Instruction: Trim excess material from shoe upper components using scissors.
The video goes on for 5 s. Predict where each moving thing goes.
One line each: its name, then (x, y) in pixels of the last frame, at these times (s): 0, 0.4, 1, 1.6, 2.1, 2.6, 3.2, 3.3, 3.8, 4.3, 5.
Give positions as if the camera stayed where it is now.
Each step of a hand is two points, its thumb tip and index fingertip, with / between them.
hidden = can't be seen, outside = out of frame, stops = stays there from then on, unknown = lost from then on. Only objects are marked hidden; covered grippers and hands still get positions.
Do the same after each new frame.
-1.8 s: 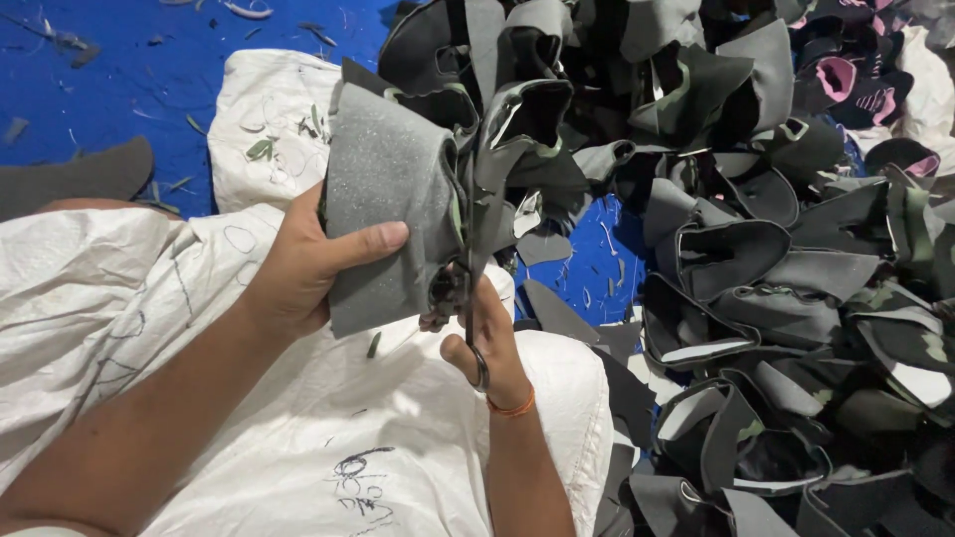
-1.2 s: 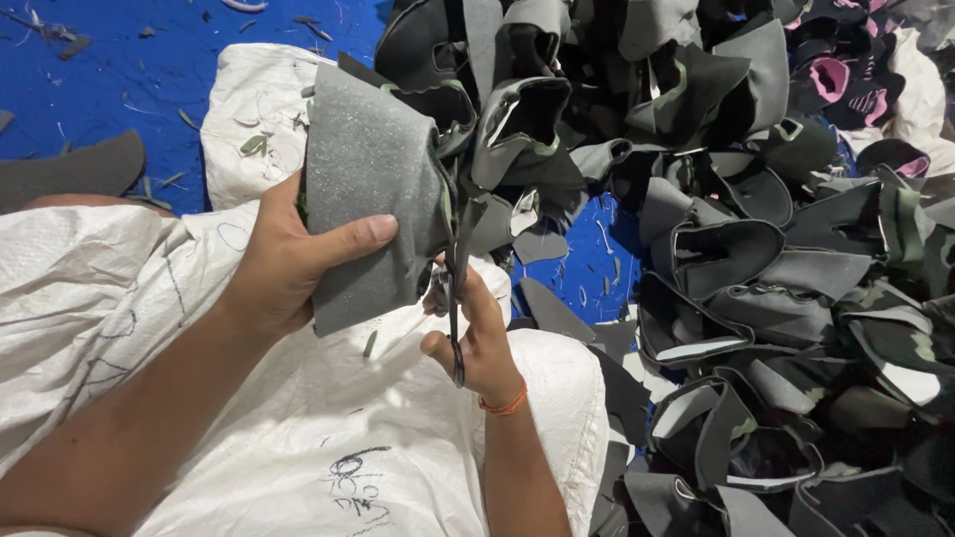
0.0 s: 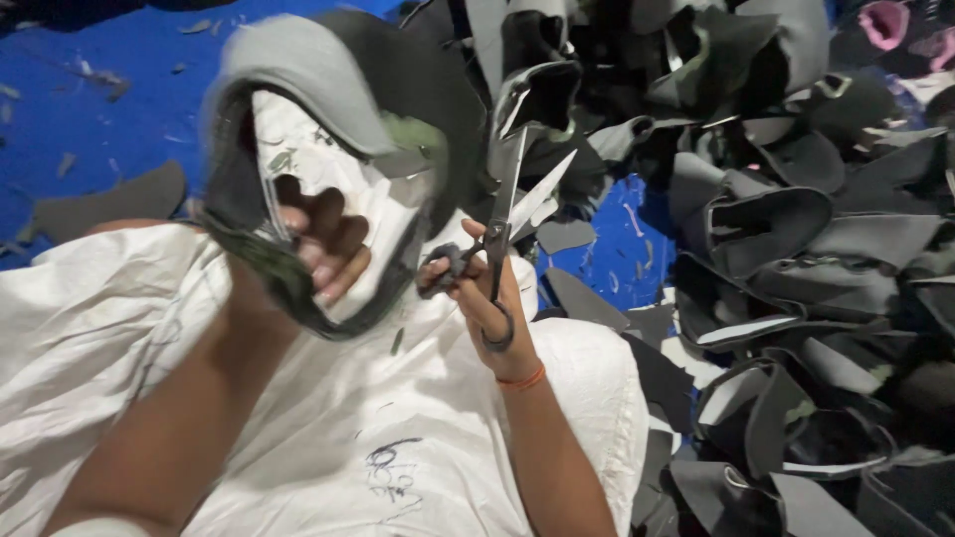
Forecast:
large metal scissors: (497, 239) (584, 239) (596, 232) (582, 230) (561, 222) (400, 238) (375, 246) (377, 260) (518, 212) (503, 221) (374, 328)
grey and black shoe upper: (343, 164) (449, 201) (344, 177) hidden hidden hidden hidden hidden hidden hidden hidden
grey and black shoe upper: (385, 97) (385, 97) (385, 97) (424, 108) (441, 147) (327, 249) (318, 250) (325, 262) (409, 199) (386, 235) (319, 252)
left hand: (230, 214)/(307, 226) (308, 230)/(370, 160) (325, 93)/(315, 81) (437, 179)/(443, 122) (389, 146)/(378, 88) (293, 308)/(284, 257) (281, 317)/(286, 265) (277, 328)/(287, 265) (418, 248)/(412, 106) (381, 219)/(372, 219) (340, 235)/(342, 231)
right hand: (459, 281)/(468, 224) (513, 281)/(551, 244) (538, 250)/(570, 208) (537, 245)/(555, 212) (516, 245)/(532, 211) (399, 275)/(389, 257) (374, 308)/(369, 268) (375, 307)/(370, 272) (438, 274)/(466, 207) (441, 256)/(461, 219) (410, 358)/(365, 362)

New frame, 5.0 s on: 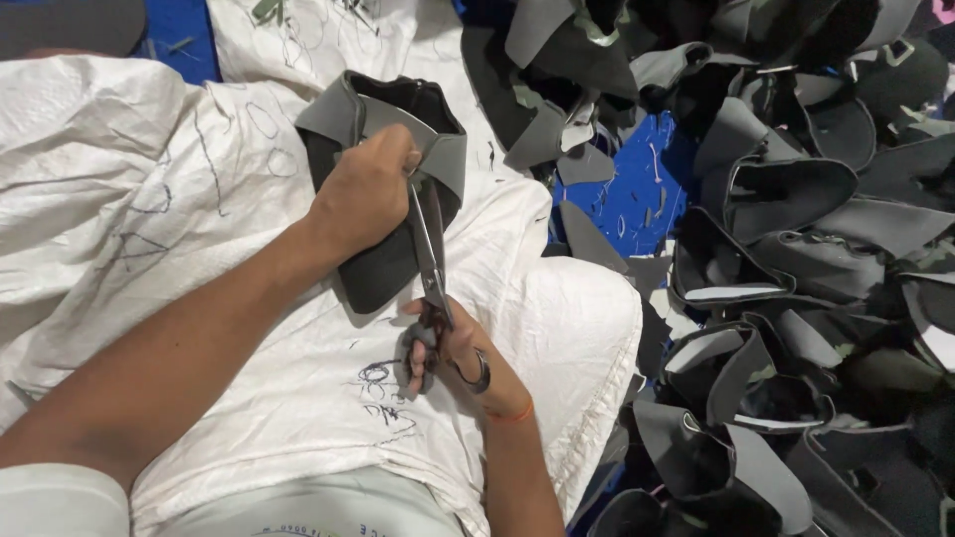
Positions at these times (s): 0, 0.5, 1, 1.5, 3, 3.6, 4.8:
large metal scissors: (431, 283) (440, 286) (442, 278) (454, 283) (489, 199) (521, 245) (542, 210)
grey and black shoe upper: (385, 186) (391, 194) (392, 198) (411, 209) (449, 91) (445, 129) (418, 112)
left hand: (401, 165)/(405, 161) (397, 173)/(405, 160) (413, 173)/(411, 169) (335, 87)/(293, 66) (364, 15)/(471, 11) (384, 52)/(476, 53) (441, 171)/(445, 102)
right hand: (475, 330)/(409, 312) (476, 330)/(412, 312) (469, 312)/(420, 304) (425, 311)/(425, 316) (570, 256)/(439, 229) (598, 309)/(469, 281) (496, 232)/(549, 186)

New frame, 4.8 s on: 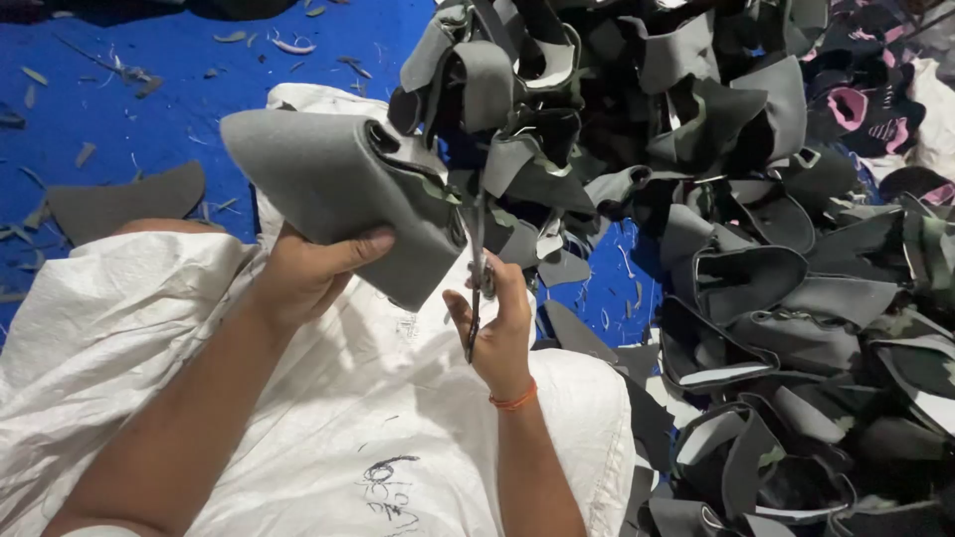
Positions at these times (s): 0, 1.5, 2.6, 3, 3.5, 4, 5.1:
large metal scissors: (477, 268) (578, 257) (520, 275) (598, 253) (645, 286) (632, 276) (488, 313)
grey and black shoe upper: (355, 197) (413, 251) (329, 153) (363, 178) hidden hidden hidden
grey and black shoe upper: (537, 157) (537, 157) (537, 157) (537, 157) (537, 157) (549, 175) (364, 347)
left hand: (381, 242)/(379, 189) (280, 317)/(370, 230) (337, 167)/(333, 165) (327, 134)/(336, 131) (501, 149)/(505, 120) (522, 195)/(510, 174) (298, 381)/(305, 343)
right hand: (441, 293)/(479, 247) (524, 281)/(541, 246) (475, 318)/(479, 284) (563, 271)/(563, 238) (612, 287)/(615, 270) (612, 278)/(607, 264) (471, 334)/(473, 308)

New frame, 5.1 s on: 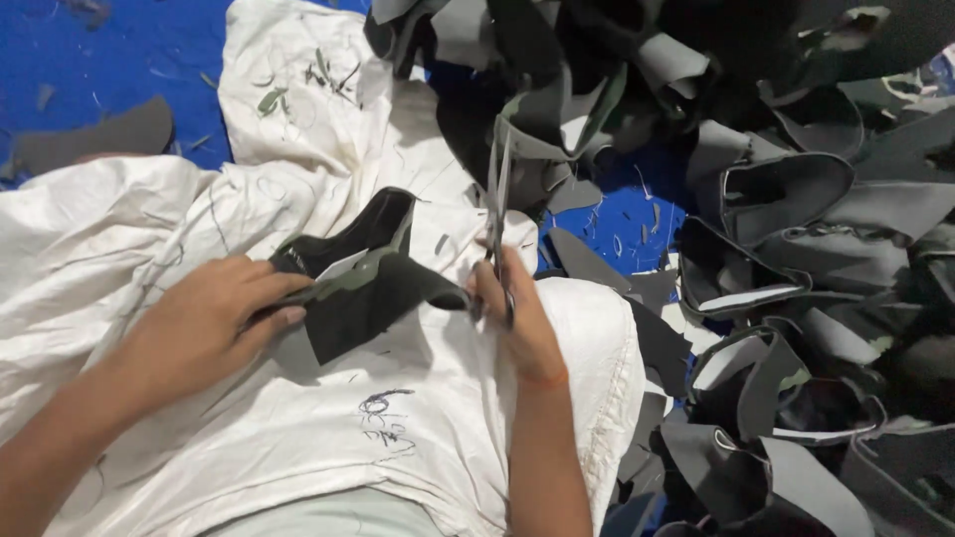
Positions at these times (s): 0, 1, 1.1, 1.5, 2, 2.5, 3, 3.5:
large metal scissors: (497, 246) (533, 256) (525, 256) (533, 251) (521, 256) (537, 265) (419, 305) (404, 289)
grey and black shoe upper: (366, 283) (417, 210) (422, 206) (422, 224) (420, 241) (442, 212) (418, 189) (423, 200)
left hand: (301, 317)/(307, 282) (395, 277)/(398, 271) (404, 294)/(406, 294) (374, 271)/(381, 271) (420, 273)/(415, 261) (418, 256)/(413, 253) (370, 203)/(371, 213) (371, 224)/(375, 227)
right hand: (479, 268)/(481, 243) (450, 293)/(483, 231) (448, 296)/(470, 237) (464, 279)/(483, 251) (458, 279)/(481, 254) (489, 269)/(502, 255) (437, 342)/(404, 315) (435, 307)/(390, 322)

